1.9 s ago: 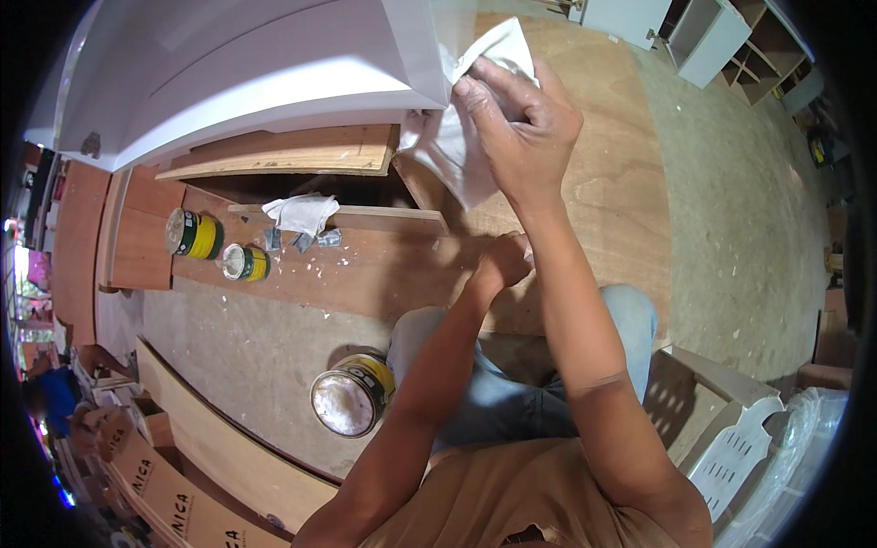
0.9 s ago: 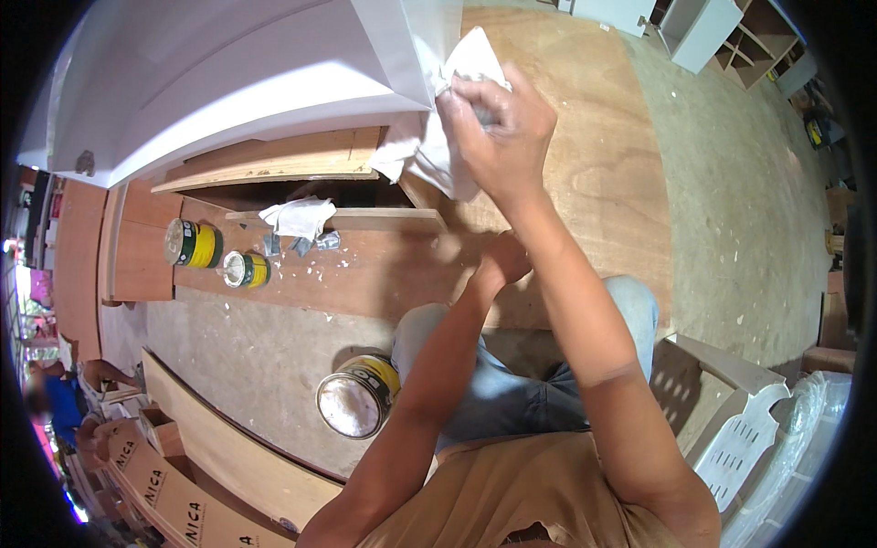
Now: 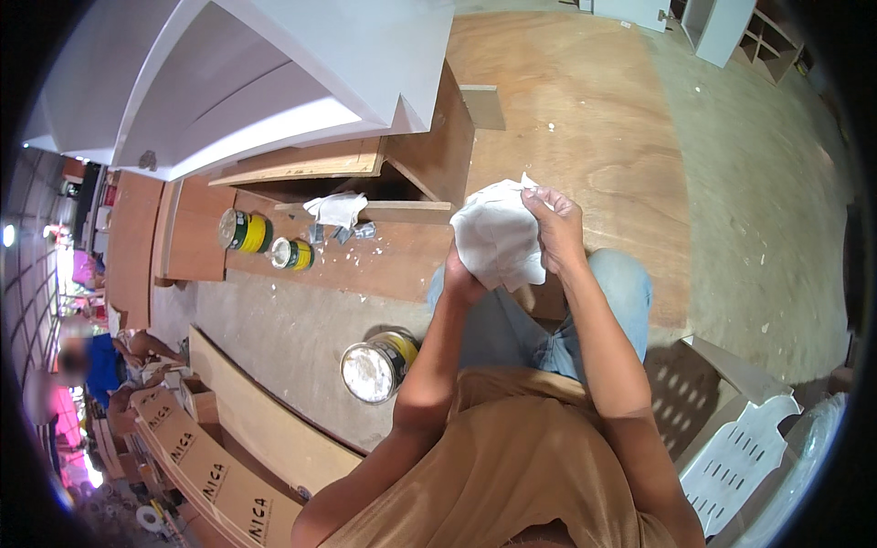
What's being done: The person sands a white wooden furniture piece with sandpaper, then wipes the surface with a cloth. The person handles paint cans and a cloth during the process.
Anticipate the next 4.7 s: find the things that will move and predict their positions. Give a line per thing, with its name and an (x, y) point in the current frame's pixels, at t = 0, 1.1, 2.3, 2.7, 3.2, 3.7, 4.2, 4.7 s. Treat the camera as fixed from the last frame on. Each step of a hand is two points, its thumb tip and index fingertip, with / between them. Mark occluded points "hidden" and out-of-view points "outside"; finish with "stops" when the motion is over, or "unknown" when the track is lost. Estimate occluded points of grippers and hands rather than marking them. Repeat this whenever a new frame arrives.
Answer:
white wiping cloth: (497, 236) (433, 134) (429, 133) (489, 208) (445, 148) (452, 149) (434, 148) (463, 165)
left hand: (464, 226)/(493, 211) (457, 113)/(445, 108) (472, 110)/(452, 107) (472, 196)/(474, 184) (408, 130)/(403, 130) (425, 132)/(419, 129) (405, 126)/(400, 125) (422, 135)/(416, 133)
right hand: (526, 191)/(524, 195) (572, 243)/(569, 247) (563, 253)/(565, 253) stops

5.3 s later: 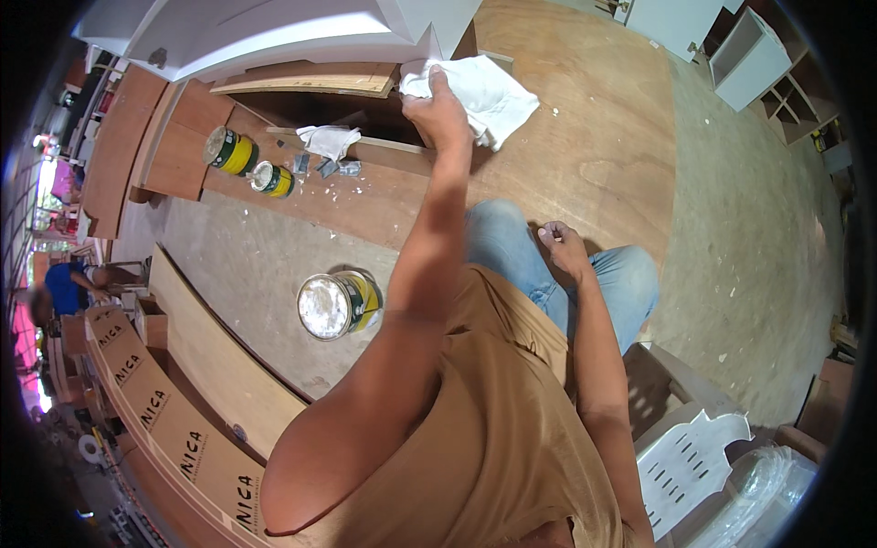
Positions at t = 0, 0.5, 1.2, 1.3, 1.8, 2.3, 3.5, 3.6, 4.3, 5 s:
white wiping cloth: (477, 96) (475, 116) (436, 84) (451, 84) (443, 104) (446, 102) (440, 107) (442, 106) (499, 172) (503, 18)
left hand: (433, 67)/(432, 70) (447, 80)/(438, 76) (379, 44)/(382, 39) (404, 40)/(406, 35) (389, 65)/(393, 61) (418, 47)/(407, 48) (406, 66)/(405, 61) (393, 63)/(393, 58) (494, 132)/(498, 124) (287, 53)/(286, 54)
right hand: (540, 232)/(546, 231) (537, 232)/(544, 229) (536, 233)/(543, 228) (535, 232)/(543, 228) (537, 233)/(545, 229) (535, 231)/(542, 229) (534, 239)/(540, 236) (533, 239)/(540, 236) (546, 204)/(538, 205) (486, 37)/(485, 36)

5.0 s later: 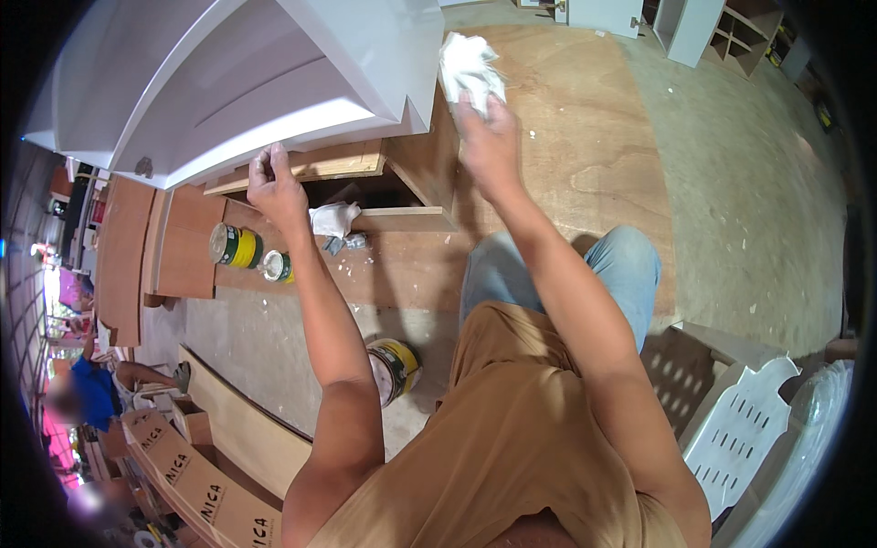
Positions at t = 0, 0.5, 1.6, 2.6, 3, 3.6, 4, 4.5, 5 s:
white wiping cloth: (469, 71) (445, 99) (447, 143) (445, 55) (449, 40) (438, 69) (445, 75) (442, 81) (444, 86)
left hand: (276, 149)/(275, 149) (322, 155)/(334, 158) (324, 159)/(326, 169) (312, 194)/(306, 185) (313, 190)/(305, 180) (314, 188)/(300, 176) (315, 179)/(311, 171) stops
right hand: (459, 95)/(457, 93) (428, 139)/(432, 113) (477, 135)/(457, 119) (442, 60)/(443, 69) (445, 29)/(446, 38) (435, 83)/(439, 85) (436, 91)/(442, 93) (440, 80)/(441, 71) (437, 103)/(437, 92)

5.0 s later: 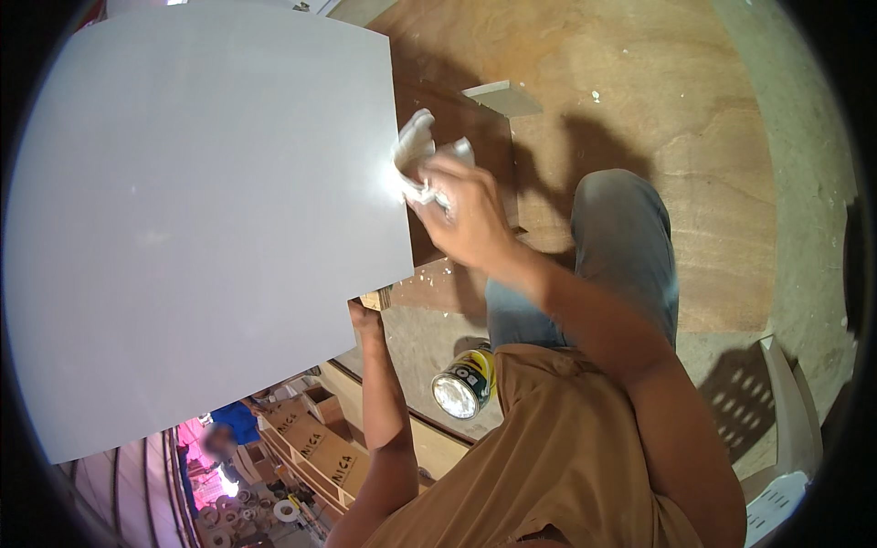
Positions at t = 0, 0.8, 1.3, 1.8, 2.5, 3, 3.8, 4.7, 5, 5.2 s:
white wiping cloth: (418, 162) (425, 223) (409, 118) (422, 207) (422, 184) (427, 259) (439, 282) (443, 284) (442, 286) (444, 270)
left hand: (342, 289)/(334, 268) (334, 292)/(332, 271) (332, 291)/(334, 267) (336, 296)/(341, 274) (341, 283)/(341, 257) (341, 283)/(342, 256) (350, 278)/(339, 260) stops
right hand: (416, 198)/(412, 176) (411, 215)/(419, 199) (401, 131)/(414, 125) (409, 202)/(413, 196) (413, 215)/(422, 203) (420, 270)/(423, 263) (420, 256)/(418, 249) (423, 257)/(420, 251) (424, 256)/(421, 250) (423, 248)/(420, 243)

